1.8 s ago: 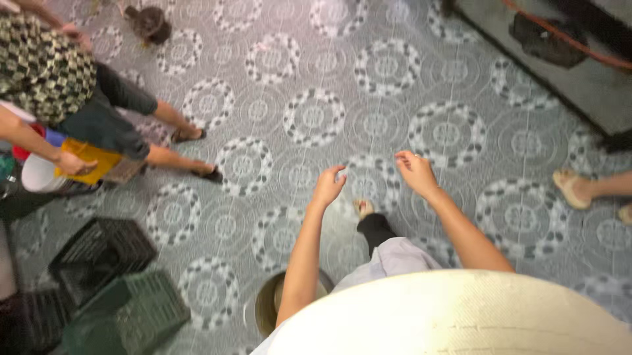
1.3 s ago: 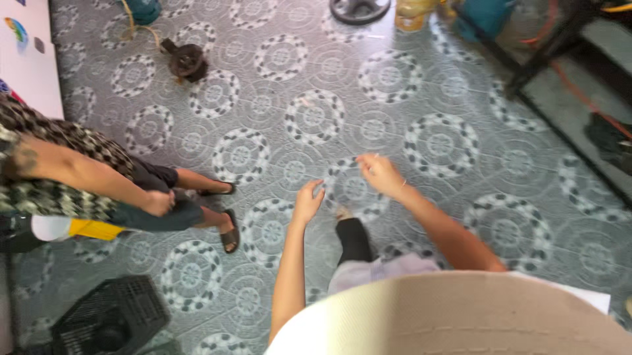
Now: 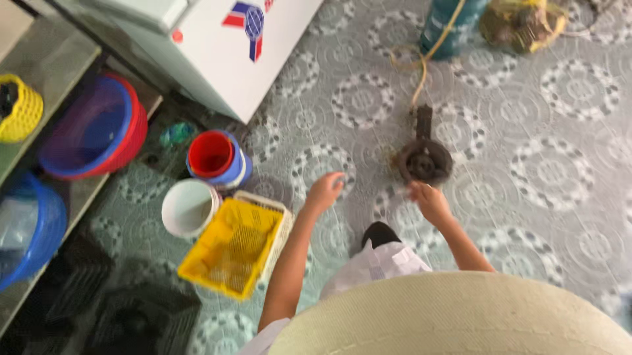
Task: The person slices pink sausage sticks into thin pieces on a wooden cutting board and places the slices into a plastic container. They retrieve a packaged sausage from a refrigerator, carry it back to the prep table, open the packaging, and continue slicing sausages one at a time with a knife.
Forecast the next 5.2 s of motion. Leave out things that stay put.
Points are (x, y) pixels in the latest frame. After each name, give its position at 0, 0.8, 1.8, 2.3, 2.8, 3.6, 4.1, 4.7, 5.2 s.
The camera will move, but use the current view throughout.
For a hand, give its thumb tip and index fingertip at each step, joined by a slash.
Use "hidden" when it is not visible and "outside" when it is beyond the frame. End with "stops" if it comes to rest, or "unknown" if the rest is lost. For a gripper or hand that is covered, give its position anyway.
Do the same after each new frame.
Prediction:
left hand: (342, 182)/(342, 173) outside outside outside unknown
right hand: (415, 185)/(412, 190) outside outside outside outside outside unknown

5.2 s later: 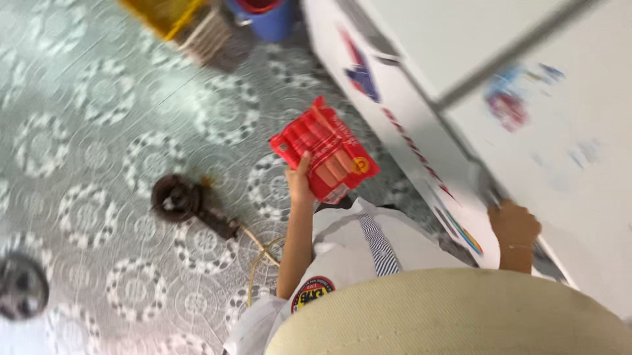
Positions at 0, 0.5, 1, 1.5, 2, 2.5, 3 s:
red sausage package: (324, 151) (171, 88) outside outside outside outside outside
left hand: (306, 150)/(304, 142) (166, 92)/(174, 92) outside/(10, 79) outside outside outside outside
right hand: (487, 201)/(497, 203) (214, 86)/(215, 80) (18, 57)/(19, 60) outside outside outside outside

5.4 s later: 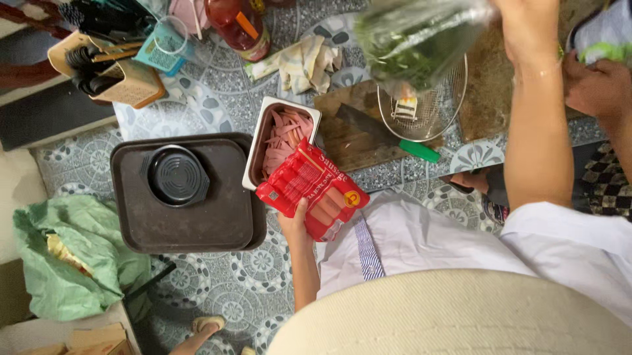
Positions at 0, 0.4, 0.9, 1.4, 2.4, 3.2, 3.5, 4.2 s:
red sausage package: (312, 190) (308, 184) (272, 199) (261, 199) hidden hidden hidden (356, 179)
clear plastic bag of greens: hidden (434, 69) (422, 52) (358, 33) (330, 41) stops
round wire strainer basket: (423, 94) (423, 94) (401, 79) (346, 44) (329, 54) stops
crumpled white cloth: (309, 65) (309, 65) (309, 65) (309, 65) (283, 57) outside hidden hidden
left hand: (303, 199)/(292, 186) (296, 193)/(289, 181) (260, 210)/(256, 198) (251, 209)/(248, 199) unknown

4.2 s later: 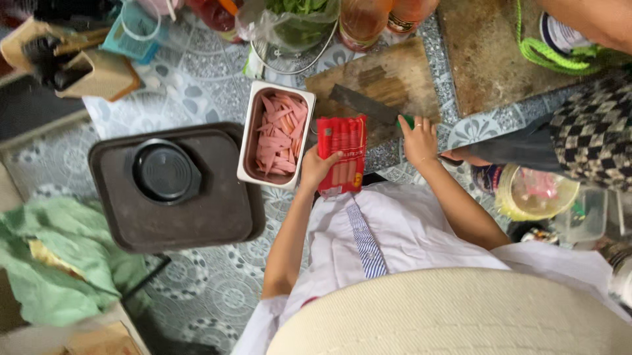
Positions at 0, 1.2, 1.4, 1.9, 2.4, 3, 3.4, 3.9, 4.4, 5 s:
red sausage package: (341, 154) (281, 184) (278, 173) (261, 157) (347, 143) (356, 124) (358, 124) (360, 125) (357, 125) (370, 116)
green-handled knife: (373, 106) (373, 106) (373, 106) (373, 106) (378, 99) (417, 111) (418, 90) (399, 85) (414, 110) (426, 130)
rectangular container of sausage slices: (276, 134) (277, 117) (263, 112) (258, 93) stops
left hand: (343, 151)/(336, 141) (272, 183)/(267, 174) (271, 172)/(265, 162) (255, 158)/(249, 148) (353, 129)/(346, 122) (339, 115)/(328, 105) (343, 127)/(331, 132) (341, 140)/(341, 145) (343, 135)/(337, 139) (396, 126)/(397, 121)
right hand: (406, 131)/(396, 107) (291, 119)/(302, 87) (285, 99)/(285, 61) (328, 113)/(328, 98) (404, 117)/(389, 96) (414, 138)/(421, 115) (419, 114)/(415, 88) (404, 111)/(405, 83) (407, 128)/(414, 104) (415, 145)/(417, 132)

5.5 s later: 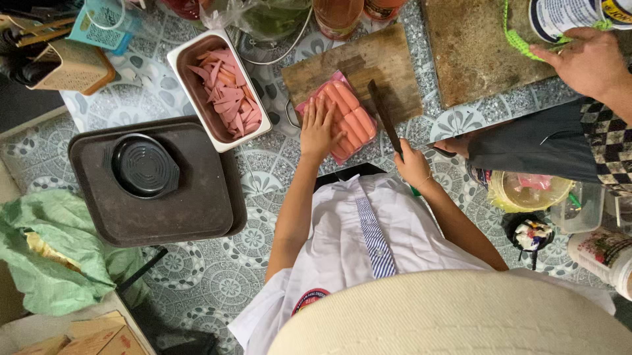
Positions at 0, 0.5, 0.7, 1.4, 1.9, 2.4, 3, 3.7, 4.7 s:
red sausage package: (338, 117) (327, 114) (325, 113) (321, 112) (320, 111) (321, 111) (318, 108) stops
green-handled knife: (389, 128) (391, 136) (388, 135) (375, 126) (371, 113) (370, 115) (367, 109) (362, 115) (386, 148)
left hand: (352, 124)/(338, 85) (331, 117)/(314, 94) (348, 129)/(344, 94) (358, 125)/(336, 83) (355, 124)/(338, 85) (355, 133)/(345, 95) (356, 105)/(336, 71) (350, 111)/(334, 79) (348, 109)/(335, 76)
right hand: (389, 146)/(393, 133) (390, 153)/(395, 137) (387, 154)/(393, 135) (376, 148)/(383, 129) (364, 130)/(374, 118) (365, 129)/(376, 117) (362, 125)/(371, 106) (352, 127)/(363, 116) (386, 166)/(391, 153)

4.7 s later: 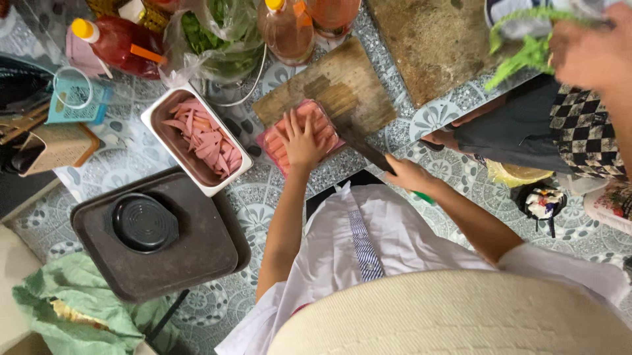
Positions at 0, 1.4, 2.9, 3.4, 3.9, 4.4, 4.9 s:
red sausage package: (300, 136) (299, 145) (308, 137) (302, 136) (304, 143) (307, 162) (304, 170)
green-handled knife: (377, 158) (352, 96) stops
left hand: (331, 130)/(311, 101) (311, 121)/(316, 104) (316, 148)/(310, 146) (332, 139)/(318, 137) (333, 151)/(316, 148) (330, 177)/(311, 173) (318, 196)/(300, 204)
right hand: (381, 175)/(384, 161) (300, 108)/(301, 110) (306, 117)/(311, 119) (310, 136)/(315, 136) (304, 149)/(309, 147) (311, 152)/(319, 149) (319, 134)/(329, 129)

